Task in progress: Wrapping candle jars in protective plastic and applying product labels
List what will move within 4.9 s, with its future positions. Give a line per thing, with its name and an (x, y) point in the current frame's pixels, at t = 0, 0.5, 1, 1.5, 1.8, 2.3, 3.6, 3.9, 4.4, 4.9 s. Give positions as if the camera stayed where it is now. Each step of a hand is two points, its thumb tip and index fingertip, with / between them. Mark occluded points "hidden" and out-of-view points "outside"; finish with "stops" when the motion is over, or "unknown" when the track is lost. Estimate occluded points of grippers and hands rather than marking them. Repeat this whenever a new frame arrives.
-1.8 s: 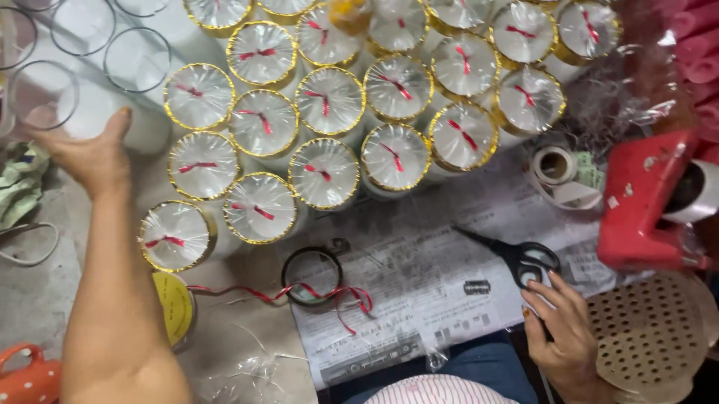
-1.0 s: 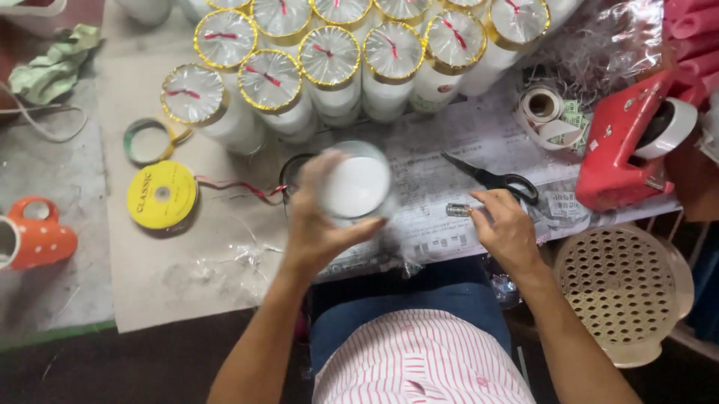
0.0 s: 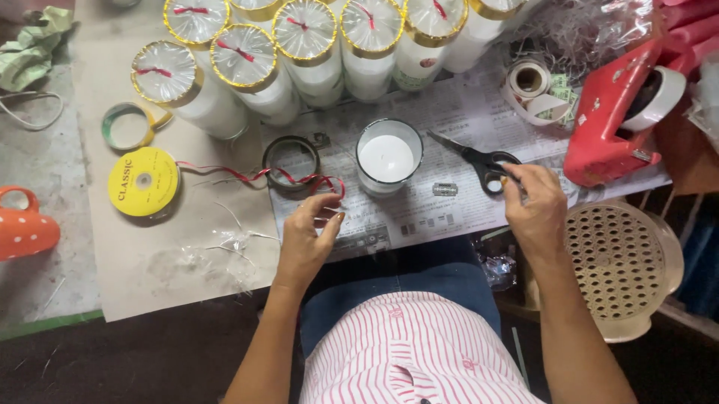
green printed paper label: hidden hidden hidden hidden (547, 94) (557, 86) (437, 210) (438, 211) (447, 209) (466, 200)
left hand: (345, 215)/(341, 197) (412, 183)/(356, 128) (410, 187)/(356, 135) (409, 186)/(358, 136) (410, 187)/(361, 137) (409, 188)/(359, 136) (420, 227)/(429, 223) (423, 230)/(434, 225) (434, 226)/(446, 219) (458, 206)/(463, 205)
right hand: (506, 180)/(503, 167) (552, 176)/(548, 169) (522, 118)/(553, 81) (535, 101)/(536, 74) (554, 113)/(559, 94) (567, 88)/(570, 72) (441, 210)/(436, 192) (441, 210)/(435, 195) (448, 205)/(441, 192) (469, 193)/(464, 178)

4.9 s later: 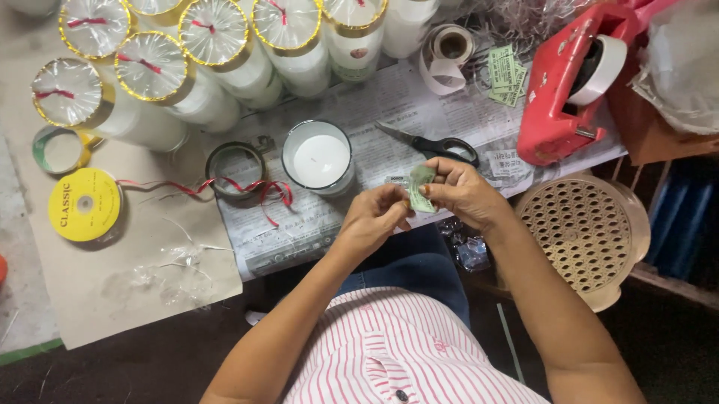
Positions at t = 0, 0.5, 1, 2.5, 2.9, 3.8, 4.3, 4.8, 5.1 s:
glass jar with white candle: (318, 158) (318, 158) (318, 158) (339, 177) (348, 175) (332, 171) (331, 171) (328, 175) (327, 178)
green printed paper label: (418, 195) (445, 126) (430, 138) (347, 222) (354, 217) (340, 214) (339, 212) (339, 216) (337, 219)
green printed paper label: (424, 178) (479, 104) stops
left hand: (408, 204)/(415, 201) (427, 144)/(424, 145) (416, 179)/(422, 168) (320, 228)/(329, 162) (355, 229)/(336, 165) (339, 220)/(328, 168) (342, 218)/(328, 172) (339, 228)/(315, 165) (339, 231)/(315, 167)
right hand: (421, 188)/(416, 172) (485, 105)/(492, 72) (439, 150)/(442, 149) (359, 226)/(362, 199) (366, 220)/(371, 193) (591, 126)/(591, 128) (566, 152)/(572, 157) (386, 217)/(387, 221) (358, 219)/(374, 222)

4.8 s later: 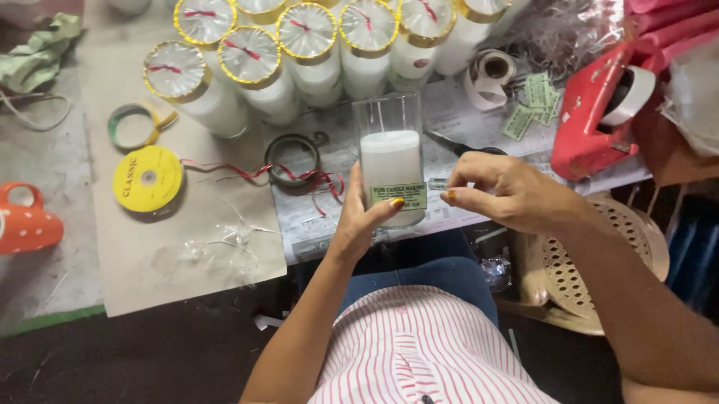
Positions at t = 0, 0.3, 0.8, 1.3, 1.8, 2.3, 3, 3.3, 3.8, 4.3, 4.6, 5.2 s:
glass jar with white candle: (391, 160) (389, 163) (396, 173) (396, 170) (391, 166) (395, 162) (377, 176) (374, 172) (384, 174) (398, 146) stops
green printed paper label: (399, 198) (397, 199) (396, 210) (415, 203) (419, 189) (434, 177) (433, 177) (425, 174) (420, 191) hidden hidden hidden
left hand: (403, 205)/(378, 151) (403, 207)/(378, 153) (399, 217)/(389, 167) (394, 208)/(398, 169) (412, 202)/(392, 151) (432, 202)/(404, 150) (410, 209)/(369, 162) (416, 203)/(370, 154) (422, 203)/(388, 155) (405, 184)/(392, 124) (402, 189)/(378, 120) (384, 197)/(356, 139)
right hand: (450, 196)/(448, 201) (425, 195)/(437, 201) (433, 199)/(451, 188) (636, 146)/(633, 150) (632, 134)/(634, 132) (536, 184)/(539, 186) (431, 193)/(433, 211) (417, 194)/(421, 214) (427, 195)/(426, 209) (453, 216)/(449, 218) (438, 193)/(431, 173) (484, 122)/(474, 107)

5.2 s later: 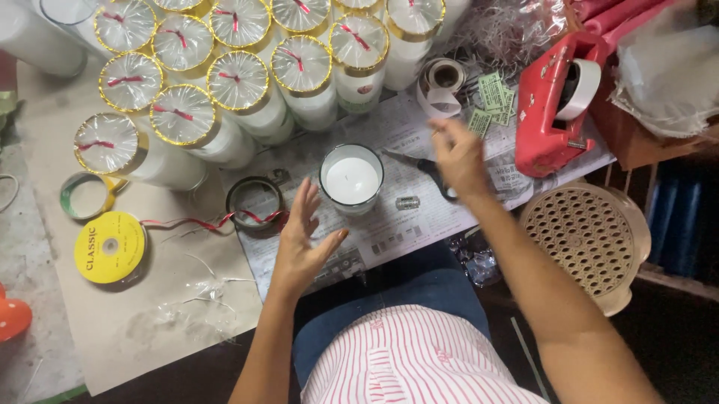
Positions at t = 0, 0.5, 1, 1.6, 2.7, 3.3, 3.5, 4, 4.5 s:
glass jar with white candle: (352, 180) (352, 180) (352, 180) (352, 180) (352, 180) (352, 180) (353, 175) (368, 208) (358, 214)
small round sticker: hidden hidden hidden hidden (464, 147) (473, 191) (457, 203) (374, 199) (370, 197)
left hand: (346, 234)/(308, 180) (425, 202)/(421, 174) (444, 101)/(442, 110) (468, 107)/(468, 96) (454, 174)/(460, 139) (349, 238)/(329, 207) (365, 216)/(337, 148) (342, 172)/(370, 182) (335, 178)/(363, 182)
right hand: (437, 138)/(425, 124) (436, 116)/(440, 112) (438, 150)/(438, 149) (476, 98)/(474, 91) (483, 144)/(477, 138) (477, 199)/(479, 194) (466, 208)/(466, 202) (386, 195)/(383, 199) (374, 193)/(378, 196)

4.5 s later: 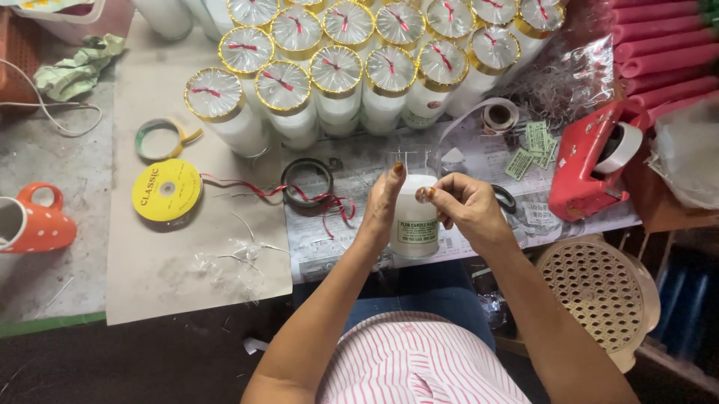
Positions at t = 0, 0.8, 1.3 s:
glass jar with white candle: (416, 203) (413, 193) (412, 168)
left hand: (409, 163)/(419, 181) (411, 163)/(414, 153) (299, 187)/(299, 171)
right hand: (430, 190)/(431, 195) (416, 192)/(435, 160) (400, 199)/(436, 149)

